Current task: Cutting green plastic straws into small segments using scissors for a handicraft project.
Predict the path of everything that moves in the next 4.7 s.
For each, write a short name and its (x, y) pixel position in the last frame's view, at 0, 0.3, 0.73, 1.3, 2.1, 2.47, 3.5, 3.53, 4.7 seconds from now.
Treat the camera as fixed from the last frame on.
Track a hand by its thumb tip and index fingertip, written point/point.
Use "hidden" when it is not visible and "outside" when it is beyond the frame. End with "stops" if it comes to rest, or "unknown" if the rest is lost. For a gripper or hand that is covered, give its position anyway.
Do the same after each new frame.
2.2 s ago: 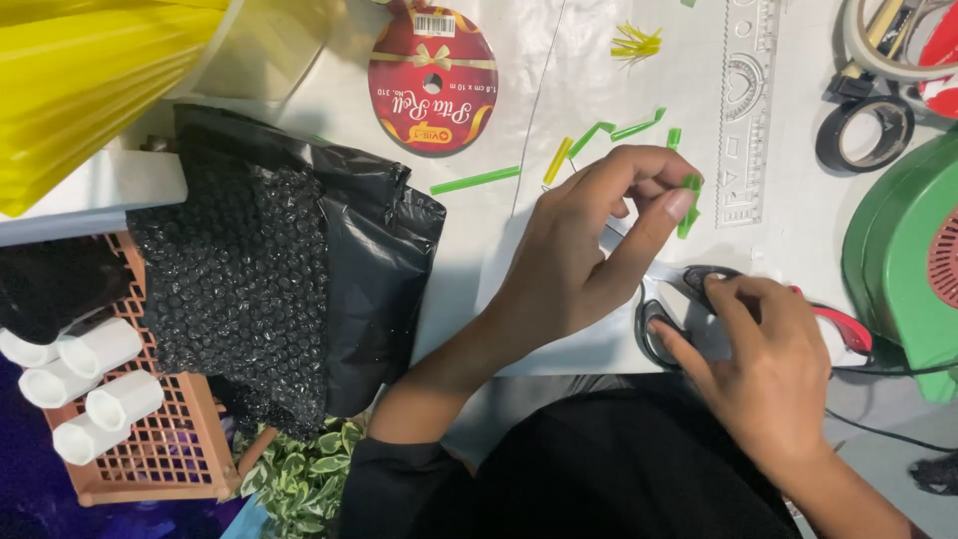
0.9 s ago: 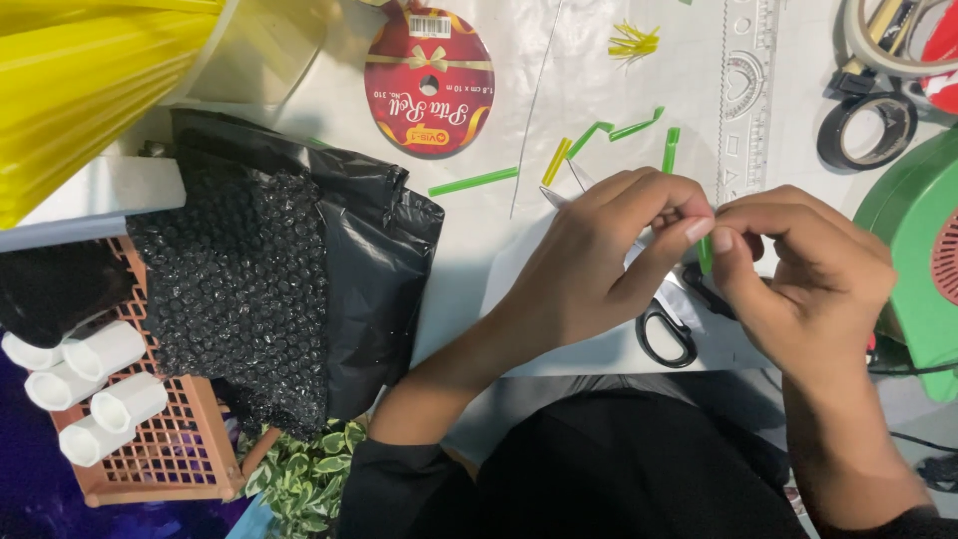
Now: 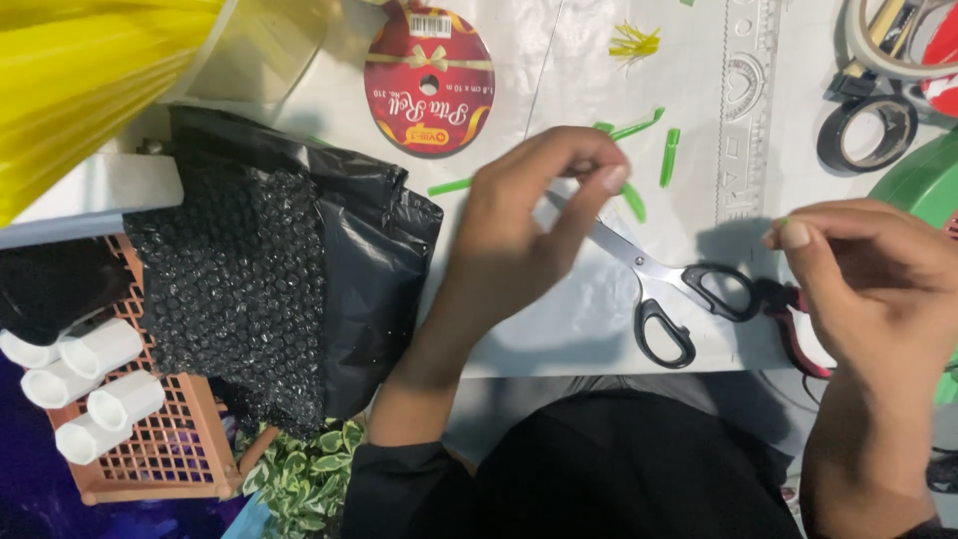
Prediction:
trimmed green straw piece: (630, 198) (620, 192) (613, 158) (638, 158) (668, 193) (721, 124) (708, 156) (709, 158) (688, 156)
notched green straw piece: (639, 126) (639, 126) (639, 126) (639, 126) (639, 126) (639, 126) (696, 148) (698, 147) (691, 170)
left hand: (612, 176)/(619, 183) (621, 170)/(620, 162) (607, 167)/(622, 148) (632, 173)/(644, 139) (652, 177)/(654, 107) (582, 133)/(586, 89) (691, 188)/(681, 143) (692, 190)/(682, 144) (675, 188)/(676, 195)
right hand: (791, 215)/(789, 225) (731, 178)/(734, 168) outside/(777, 21) unknown

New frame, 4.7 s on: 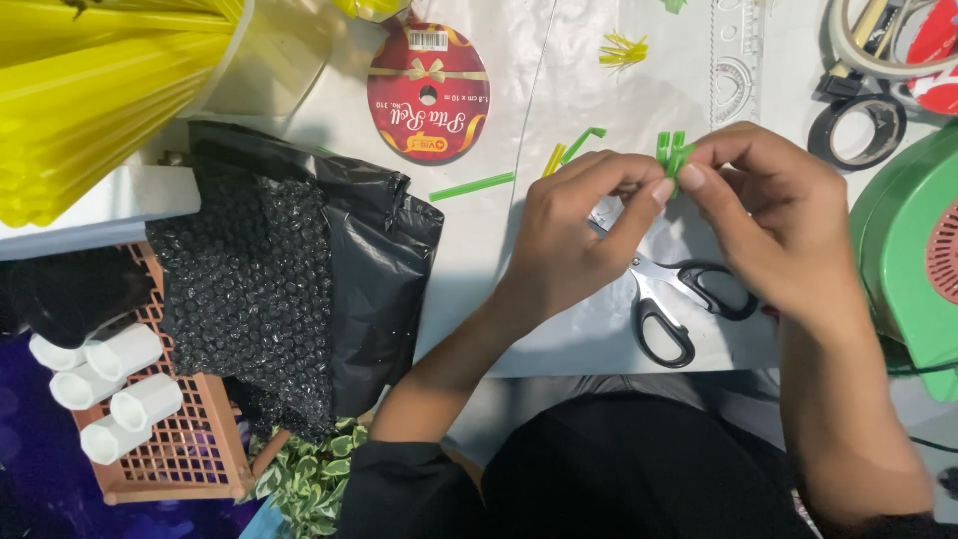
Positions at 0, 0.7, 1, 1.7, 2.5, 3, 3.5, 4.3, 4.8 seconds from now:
black-handled scissors: (648, 273) (645, 274) (647, 294) (697, 292) (693, 284) (694, 280) (693, 278) (686, 276) (695, 275)
notched green straw piece: (672, 168) (659, 168) (658, 175) (687, 192) (681, 194) (682, 192) (680, 193) (673, 202) (680, 204)
left hand: (661, 186)/(662, 193) (651, 184)/(661, 200) (655, 195)/(659, 198) (677, 217)/(677, 235) (675, 223)/(663, 249) (677, 221)/(660, 250) (676, 222)/(663, 248) (669, 205)/(657, 231) (671, 212)/(656, 238)
right hand: (688, 170)/(686, 169) (661, 345)/(709, 283) (667, 374)/(698, 320) (695, 375)/(666, 369) (674, 358)/(647, 344) (678, 348)/(647, 342) stops

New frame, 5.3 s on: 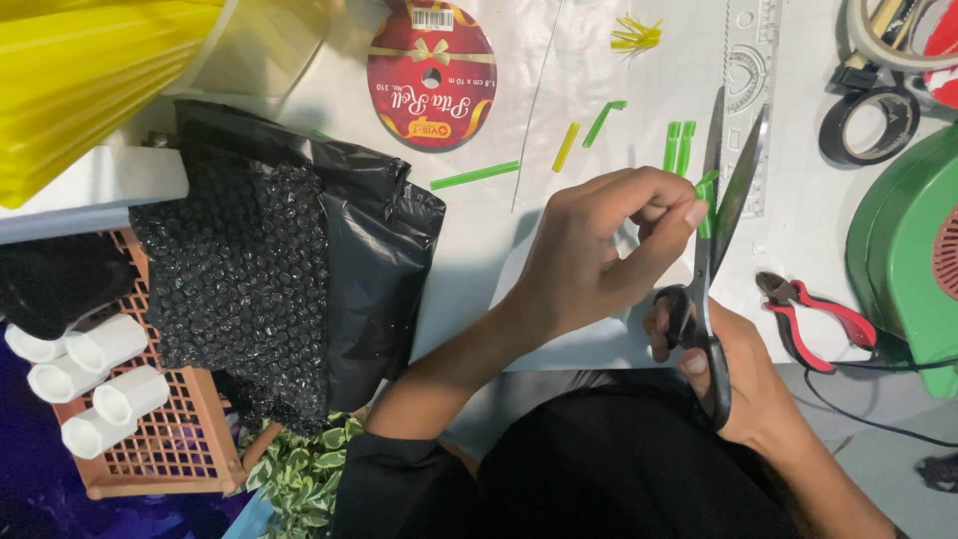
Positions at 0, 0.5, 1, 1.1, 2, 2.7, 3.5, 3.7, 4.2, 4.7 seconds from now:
black-handled scissors: (705, 274) (709, 280) (707, 281) (708, 281) (707, 284) (713, 282) (717, 290) (715, 289) (710, 298) (707, 298)
notched green straw piece: (705, 204) (708, 218) (704, 219) (705, 221) (700, 228) (708, 238) (694, 253) (694, 252) (679, 272) (673, 272)
left hand: (691, 210)/(674, 239) (694, 223)/(682, 246) (697, 228)/(677, 252) (696, 226)/(679, 250) (695, 236)/(674, 259) (699, 243)/(677, 266) (689, 253)/(663, 281) (687, 255)/(660, 282) (676, 268)/(641, 290) (672, 268)/(642, 291)
right hand: (696, 349)/(662, 349) (704, 357)/(670, 346) (702, 356)/(672, 354) (701, 356)/(670, 355) (705, 359)/(676, 361) (707, 361)/(679, 350) (727, 368)/(696, 356) (724, 368)/(698, 357) (738, 380)/(714, 363) (737, 382)/(712, 363)

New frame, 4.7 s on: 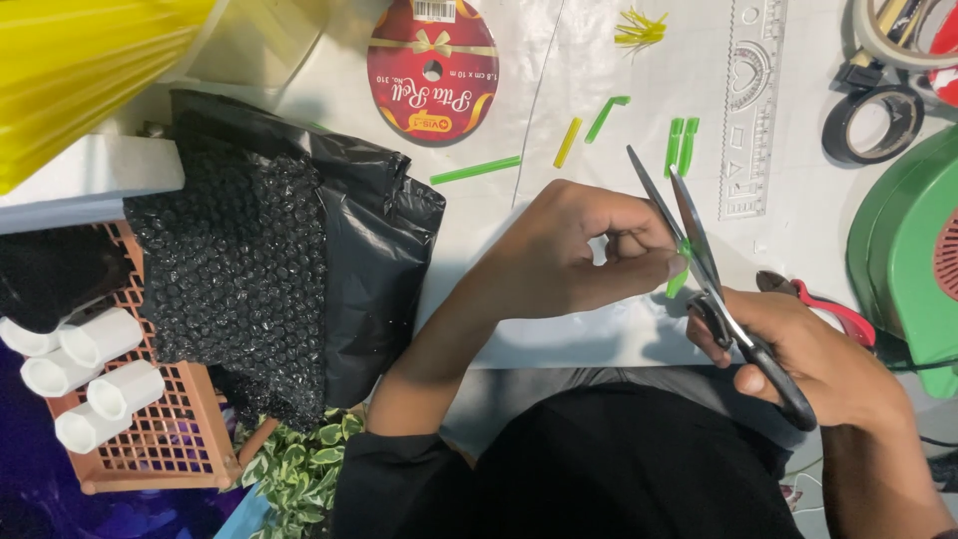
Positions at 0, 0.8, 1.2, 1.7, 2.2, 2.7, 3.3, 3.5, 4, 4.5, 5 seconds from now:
black-handled scissors: (711, 296) (901, 237) (861, 201) (757, 247) (721, 293) (722, 282) (717, 280) (714, 280) (713, 279) (720, 286) (669, 308)
notched green straw piece: (680, 269) (700, 273) (688, 234) (694, 181) (704, 214) (709, 222) (707, 220) (704, 219) (703, 219) (702, 191) (653, 120)
left hand: (678, 265)/(647, 288) (686, 280)/(675, 289) (691, 255)/(686, 240) (671, 192)/(674, 196) (688, 218)/(692, 228) (691, 229)/(699, 236) (688, 230)/(697, 232) (687, 228)/(694, 232) (685, 227)/(693, 232) (675, 204)/(687, 209) (632, 148)/(645, 114)
right hand: (741, 381)/(714, 362) (767, 276)/(837, 276) (704, 217)/(761, 208) (772, 340)/(728, 326) (739, 386)/(695, 360) (735, 380)/(690, 349) (724, 363)/(693, 348) (722, 362)/(693, 350) (722, 359)/(691, 351) (725, 373)/(684, 350) (668, 373)/(734, 326)

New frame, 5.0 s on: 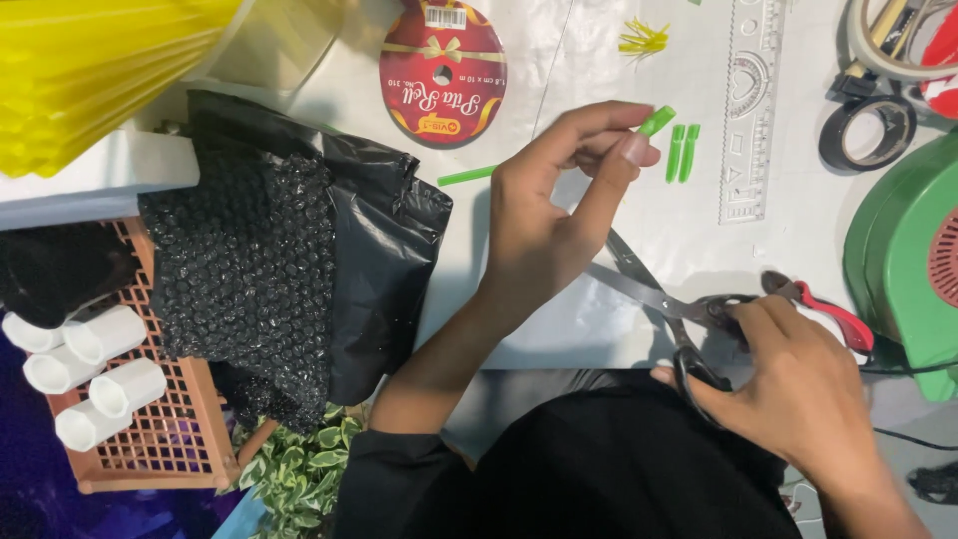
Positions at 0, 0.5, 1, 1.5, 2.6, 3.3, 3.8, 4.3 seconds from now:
black-handled scissors: (668, 310) (660, 274) stops
notched green straw piece: (654, 123) (676, 157) (697, 222) (702, 214) (704, 239) (666, 190) (645, 164) (643, 153)
left hand: (633, 149)/(646, 117) (659, 183)/(669, 168) (699, 225)/(696, 205) (697, 200)/(695, 199) (695, 205)/(693, 215) (650, 171)/(653, 175) (633, 147)/(632, 158) (626, 140)/(628, 144)
right hand: (667, 374)/(731, 329) (677, 317)/(720, 278) (716, 214)/(714, 214) (724, 204)/(719, 207) (719, 211)/(719, 224) (770, 118)/(768, 131) unknown

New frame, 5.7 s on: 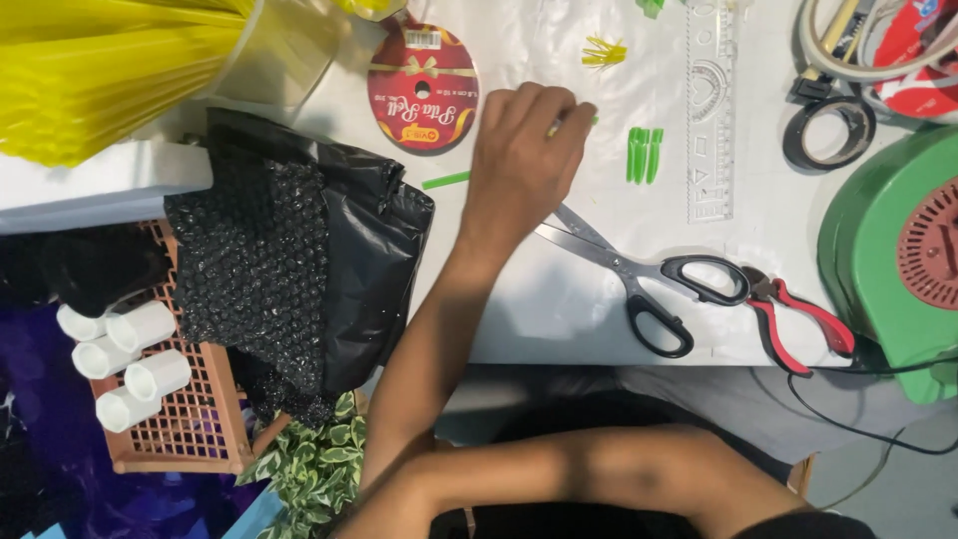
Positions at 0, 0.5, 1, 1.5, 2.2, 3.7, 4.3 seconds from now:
bent green straw piece: (594, 120) (606, 108) (603, 120) (587, 113) (664, 217) (648, 223) (634, 209)
left hand: (575, 112)/(582, 116) (599, 112)/(599, 102) (595, 120)/(594, 103) (585, 121)/(567, 110) (659, 217)/(671, 195) (634, 223)/(643, 218) (620, 205)/(633, 192)
right hand: (335, 537)/(328, 527) (421, 483)/(408, 475) outside unknown

